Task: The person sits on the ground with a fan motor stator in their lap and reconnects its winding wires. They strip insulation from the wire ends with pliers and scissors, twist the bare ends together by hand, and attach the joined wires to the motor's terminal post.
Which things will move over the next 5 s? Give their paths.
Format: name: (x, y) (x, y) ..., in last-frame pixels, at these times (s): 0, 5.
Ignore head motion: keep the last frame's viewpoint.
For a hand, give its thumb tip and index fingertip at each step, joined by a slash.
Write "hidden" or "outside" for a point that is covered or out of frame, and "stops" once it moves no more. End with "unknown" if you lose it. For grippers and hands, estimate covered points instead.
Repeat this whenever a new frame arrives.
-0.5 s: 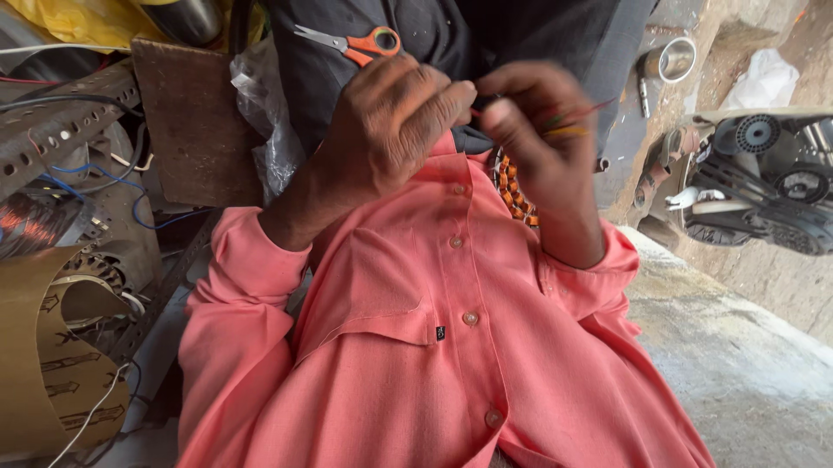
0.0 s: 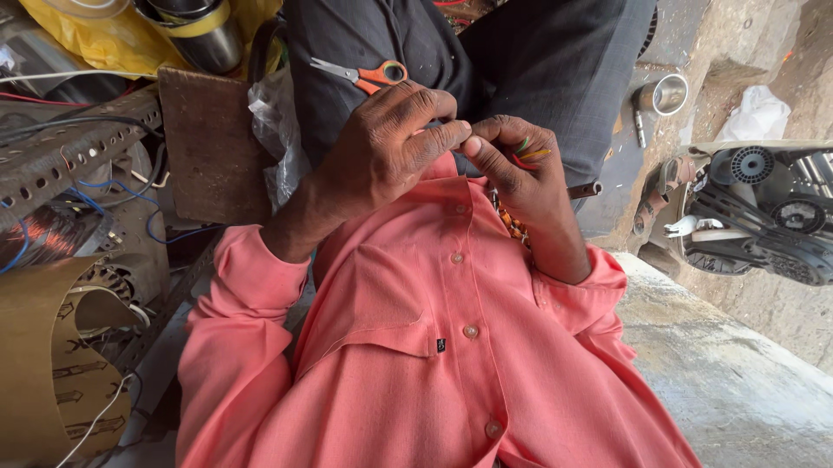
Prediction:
red wire: (501, 143) (583, 145)
green and yellow wire pair: (530, 152) (612, 179)
right hand: (468, 145)/(463, 144) (574, 138)/(562, 132)

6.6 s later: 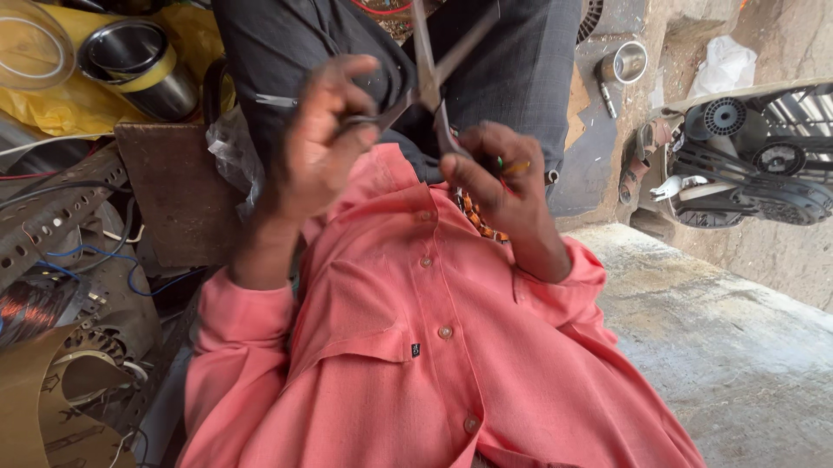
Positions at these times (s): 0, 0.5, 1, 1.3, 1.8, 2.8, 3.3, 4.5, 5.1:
large grey metal scissors: (428, 91) (340, 112) (375, 116) (401, 134) (394, 209) (409, 215) (410, 215) (390, 204) (361, 179)
red wire: (482, 129) (477, 128) (435, 157) (446, 154) (463, 157) (457, 157) (457, 159) (454, 158) (436, 156)
green and yellow wire pair: (510, 166) (522, 153) (495, 176) (507, 152) (516, 136) (520, 142) (520, 143) (519, 144) (506, 156)
left hand: (386, 133)/(383, 69) (364, 98)/(351, 38) (422, 126)/(401, 66) (446, 133)/(435, 79) (426, 192)/(421, 164) (438, 193)/(438, 171) (438, 194)/(438, 172) (432, 185)/(432, 164) (414, 164)/(420, 150)
right hand: (436, 161)/(446, 165) (477, 133)/(452, 140) (443, 163)/(426, 155) (449, 156)/(434, 128) (485, 136)/(474, 112) (483, 131)/(475, 119) (484, 133)/(476, 118) (480, 144)/(477, 129) (439, 152)/(446, 141)

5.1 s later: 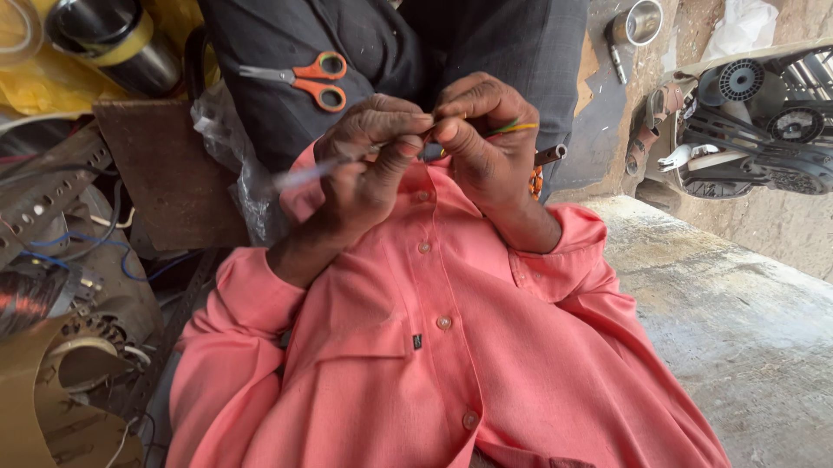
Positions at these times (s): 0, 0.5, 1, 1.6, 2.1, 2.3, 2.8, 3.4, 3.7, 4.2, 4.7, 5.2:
small orange-handled scissors: (301, 79) (301, 79) (301, 79) (301, 79) (301, 79) (301, 79) (301, 79) (301, 79) (301, 79) (301, 79) (301, 79) (320, 68)
large grey metal scissors: (354, 156) (382, 126) (366, 145) (382, 138) (385, 157) (389, 146) (400, 161) (231, 126) (245, 15) (264, 39) stops
red wire: (435, 130) (437, 141) (429, 149) (428, 132) (440, 165) (445, 139) (454, 148) (527, 107) (469, 122) (402, 139) (172, 105) (251, 90)
green and yellow wire pair: (512, 129) (534, 132) (506, 122) (504, 137) (500, 170) (509, 142) (527, 147) (622, 125) (564, 126) (498, 105) (370, 149) (328, 149)
left hand: (411, 139)/(417, 124) (398, 134)/(422, 120) (405, 140)/(416, 128) (403, 143)/(427, 107) (407, 157)/(434, 144) (412, 154)/(436, 126) (416, 174)/(440, 148) (293, 125)/(326, 99) (248, 29)/outside (337, 73)/(335, 35) (174, 38)/(199, 68) (219, 40)/(238, 58)
right hand: (439, 125)/(446, 113) (452, 131)/(463, 115) (444, 137)/(450, 129) (443, 119)/(445, 116) (440, 163)/(449, 151) (455, 140)/(455, 132) (464, 137)/(464, 130) (559, 88)/(556, 90) (502, 116)/(495, 107) (430, 109)/(429, 84) (349, 130)/(333, 109) (350, 122)/(315, 85)

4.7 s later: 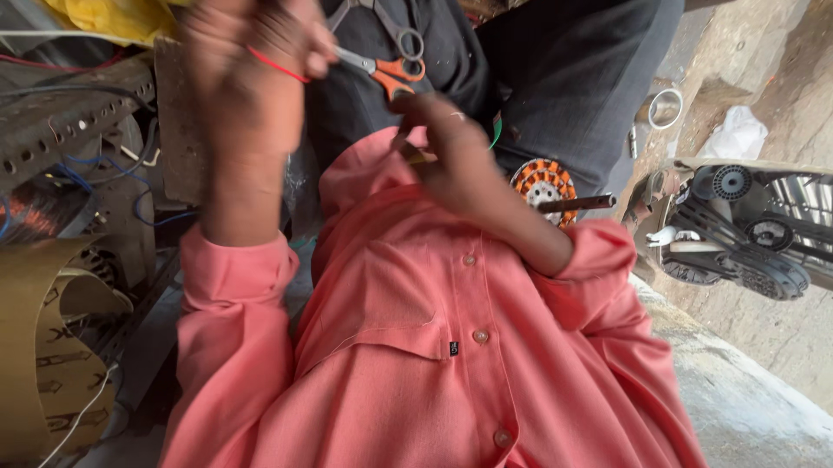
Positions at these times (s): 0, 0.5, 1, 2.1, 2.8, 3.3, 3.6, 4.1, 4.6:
small orange-handled scissors: (383, 72) (389, 69) hidden (477, 158) (482, 176) (483, 174) (482, 184) (481, 193) (486, 199)
red wire: (276, 65) (331, 71) (396, 82) (462, 95) (455, 137) (464, 129) (466, 129) (463, 139) (468, 142)
green and yellow wire pair: (423, 156) (337, 131) stops
left hand: (304, 5)/(310, 38) (318, 18)/(328, 39) (382, 33)/(388, 5) (441, 84)/(446, 67) (457, 102)/(468, 91) (463, 120)/(471, 112) (463, 129)/(465, 125) (461, 141)/(461, 133) (463, 148)/(462, 139)
right hand: (408, 133)/(398, 110) (399, 126)/(378, 84) (404, 90)/(389, 61) (450, 189)/(479, 118) (493, 240)/(457, 169) (486, 233)/(456, 166) (488, 236)/(461, 177) (484, 243)/(458, 183) (484, 249)/(456, 190)

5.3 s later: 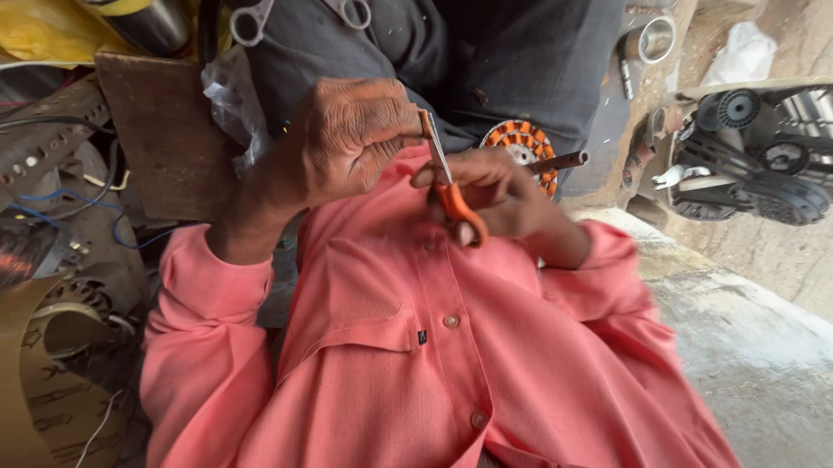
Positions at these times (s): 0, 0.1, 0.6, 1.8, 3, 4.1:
red wire: (424, 127) (421, 138) (426, 125) (440, 146) (430, 151) (425, 143)
left hand: (412, 142)/(420, 129) (401, 148)/(412, 132) (410, 147)/(414, 128) (416, 161)/(434, 146) (405, 168)/(422, 160) (424, 152)/(423, 138)
right hand: (462, 237)/(428, 180) (476, 242)/(436, 189) (464, 237)/(426, 177) (457, 243)/(423, 191) (458, 244)/(414, 194) (445, 236)/(412, 177)

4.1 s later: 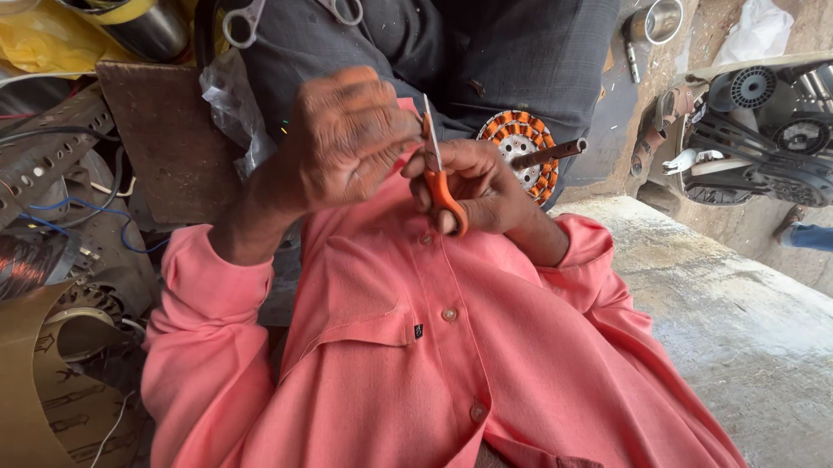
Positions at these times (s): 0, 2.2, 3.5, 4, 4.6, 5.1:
red wire: (419, 134) (352, 47) (397, 52) (383, 34) (375, 14) (351, 37)
left hand: (419, 143)/(416, 129) (340, 47)/(356, 67) (384, 54)/(380, 37) (386, 43)/(372, 38) (284, 29)/(279, 34) (202, 32)/(208, 20)
right hand: (445, 227)/(409, 170) outside outside (441, 20)/(440, 12) outside (480, 46)/(482, 44)

